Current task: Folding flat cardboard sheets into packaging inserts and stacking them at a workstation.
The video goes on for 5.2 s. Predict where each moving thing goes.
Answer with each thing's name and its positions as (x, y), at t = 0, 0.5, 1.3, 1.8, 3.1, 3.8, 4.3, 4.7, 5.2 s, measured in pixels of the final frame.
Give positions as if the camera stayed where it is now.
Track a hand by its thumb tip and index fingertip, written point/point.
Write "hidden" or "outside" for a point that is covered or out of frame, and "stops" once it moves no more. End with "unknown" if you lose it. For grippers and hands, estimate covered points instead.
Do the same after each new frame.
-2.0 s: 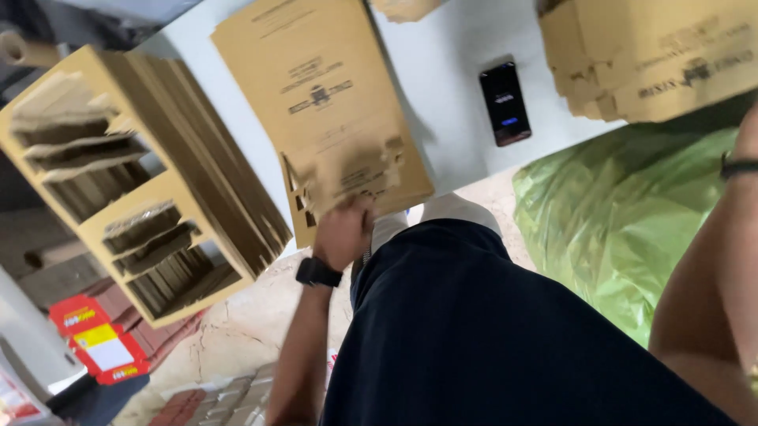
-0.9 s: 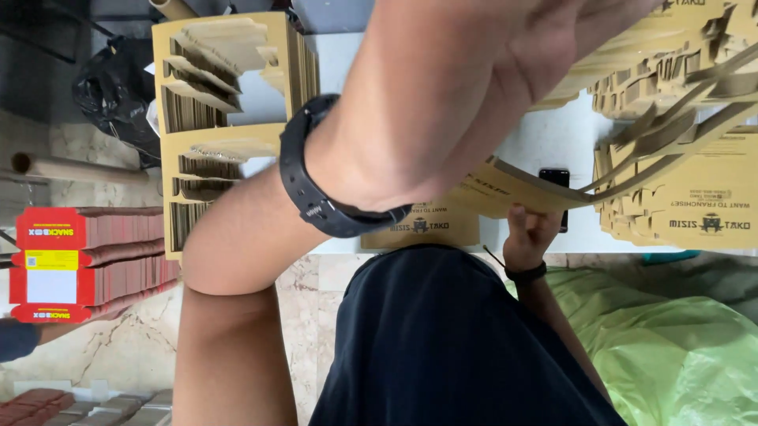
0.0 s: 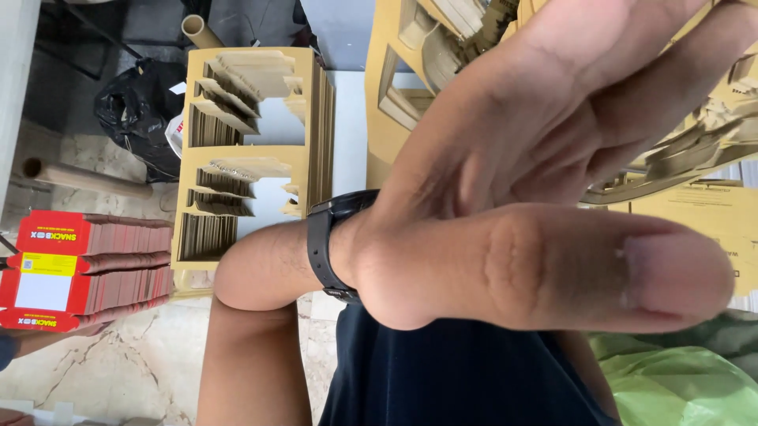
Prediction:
bunch of brown die-cut cardboard sheets: (663, 172) (481, 175) (424, 186) (420, 183) (427, 196) (421, 180) (418, 177) (422, 193) (425, 202)
left hand: (561, 121)/(572, 111) (463, 50)/(482, 38) (398, 164)/(394, 154) (349, 256)/(352, 248) (380, 256)/(368, 258) (383, 250)/(377, 253) (374, 253)/(371, 248) (372, 269)/(380, 266) (372, 271)/(383, 266)
right hand: (552, 201)/(567, 178) (493, 208)/(501, 191) (458, 219)/(466, 218) (520, 249)/(543, 236) (425, 259)/(430, 259) (389, 249)/(400, 257) (387, 253)/(396, 259) (488, 246)/(493, 246) (551, 282)/(553, 255)

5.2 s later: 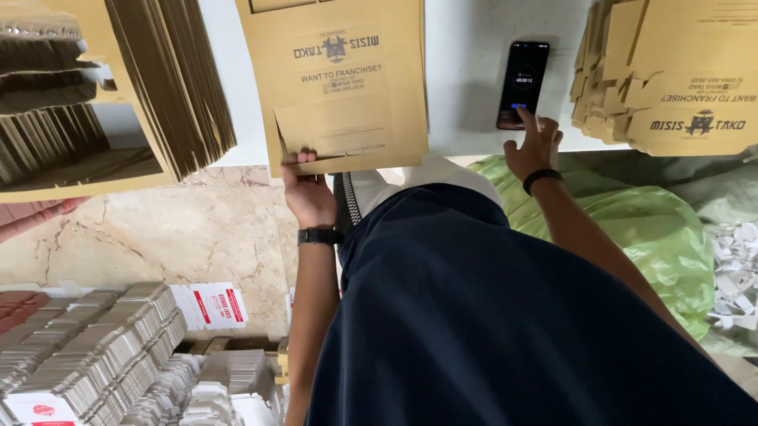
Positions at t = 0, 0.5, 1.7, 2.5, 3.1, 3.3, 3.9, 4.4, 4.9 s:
left hand: (279, 163)/(292, 155) (282, 167)/(296, 161) (289, 161)/(299, 155) (289, 161)/(307, 156) (277, 160)/(275, 165) (290, 156)/(273, 154) (388, 150)/(413, 86) (291, 91)/(255, 65) (276, 74)/(274, 81)
right hand: (511, 146)/(519, 111) (510, 138)/(516, 105) (345, 147)/(344, 115) (328, 157)/(349, 160) (352, 117)/(365, 130) (421, 134)/(429, 154) (413, 155)/(402, 182) (415, 163)/(401, 181) (369, 119)/(379, 137)

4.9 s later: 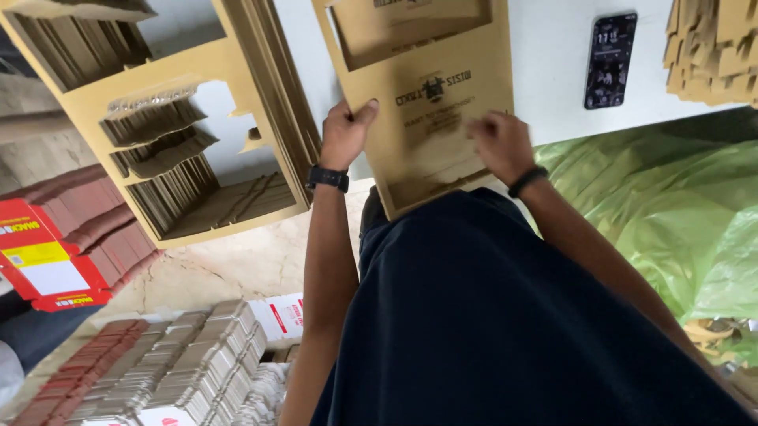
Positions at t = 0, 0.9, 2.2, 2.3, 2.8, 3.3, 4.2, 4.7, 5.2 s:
bunch of brown die-cut cardboard sheets: (424, 69) (421, 48) (418, 56) (419, 57) (421, 60) (416, 57) (419, 65) (416, 66) (424, 60)
left hand: (377, 97)/(371, 103) (374, 101)/(366, 116) (371, 120)/(354, 116) (365, 119)/(353, 118) (374, 132)/(361, 133) (379, 158)/(365, 157) (386, 147)/(389, 162) (379, 140)/(368, 150) (380, 125)/(371, 131)
right hand: (470, 123)/(479, 139) (371, 98)/(394, 114) (388, 105)/(396, 129) (388, 111)/(396, 131) (374, 133)/(390, 142) (391, 157)/(405, 163) (376, 142)/(390, 149) (389, 161)/(407, 165) (403, 156)/(415, 162)

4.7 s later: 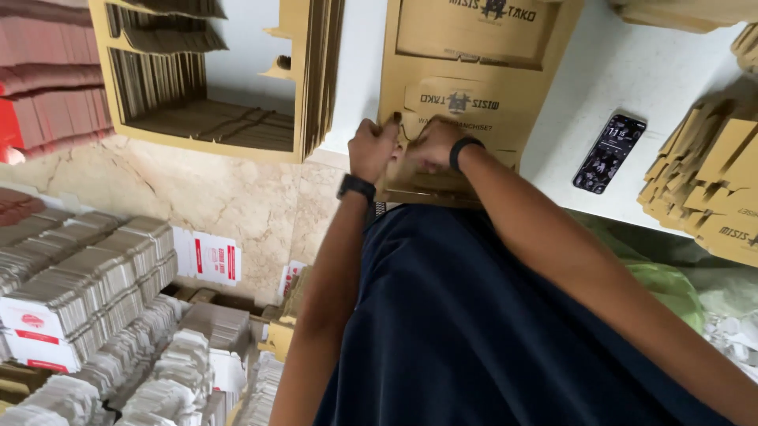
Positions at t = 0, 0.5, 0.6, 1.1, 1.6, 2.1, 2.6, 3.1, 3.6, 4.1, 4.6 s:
left hand: (402, 125)/(386, 129) (407, 112)/(395, 113) (406, 113)/(389, 112) (416, 97)/(413, 97) (401, 112)/(382, 97) (390, 112)/(376, 90) (460, 116)/(437, 60) (515, 109)/(451, 44) (517, 106)/(446, 42) (518, 104)/(443, 47) (507, 110)/(442, 48)
right hand: (404, 150)/(418, 161) (417, 151)/(425, 161) (421, 127)/(428, 143) (413, 103)/(421, 121) (452, 105)/(450, 112) (508, 104)/(526, 109) (523, 106)/(529, 100) (517, 111)/(524, 108) (523, 98)/(532, 99) (507, 95)/(533, 115) (510, 110)/(527, 126)

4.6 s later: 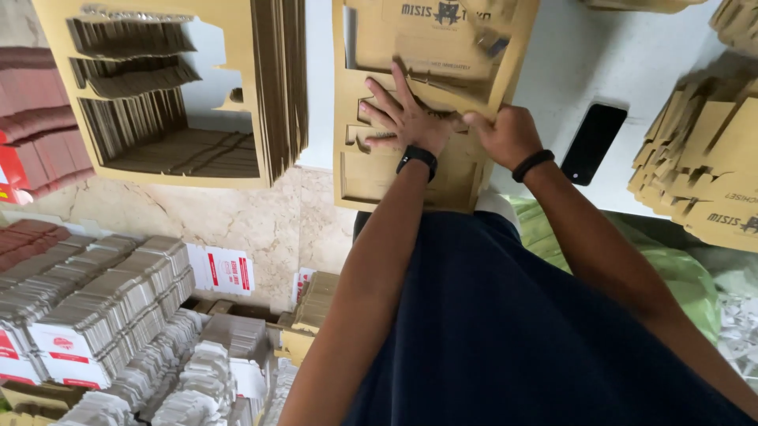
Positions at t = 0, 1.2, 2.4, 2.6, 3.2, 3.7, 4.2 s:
left hand: (465, 115)/(387, 64) (463, 146)/(399, 76) (449, 122)/(415, 75) (456, 139)/(415, 76) (448, 129)/(410, 73) (452, 135)/(406, 74) (449, 139)/(404, 77)
right hand: (464, 117)/(484, 130) (464, 156)/(474, 153) (477, 138)/(468, 154) (471, 130)/(488, 135) (472, 114)/(469, 122) (468, 108)/(465, 120) (467, 109)/(468, 123)

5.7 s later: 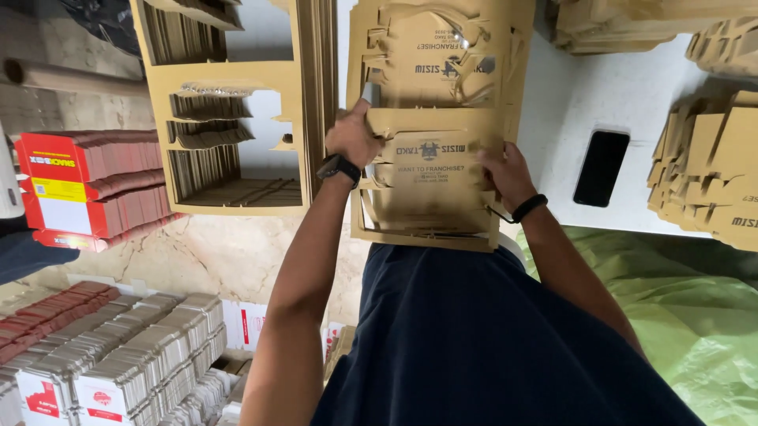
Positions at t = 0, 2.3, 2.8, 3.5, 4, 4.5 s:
bunch of brown die-cut cardboard sheets: (432, 118) (458, 265) (371, 305) (268, 354) (246, 334) (215, 320)
right hand: (478, 152)/(487, 146) (467, 367)/(484, 334) (415, 382)/(445, 369) (348, 339)/(339, 315) (310, 325)/(305, 281) unknown

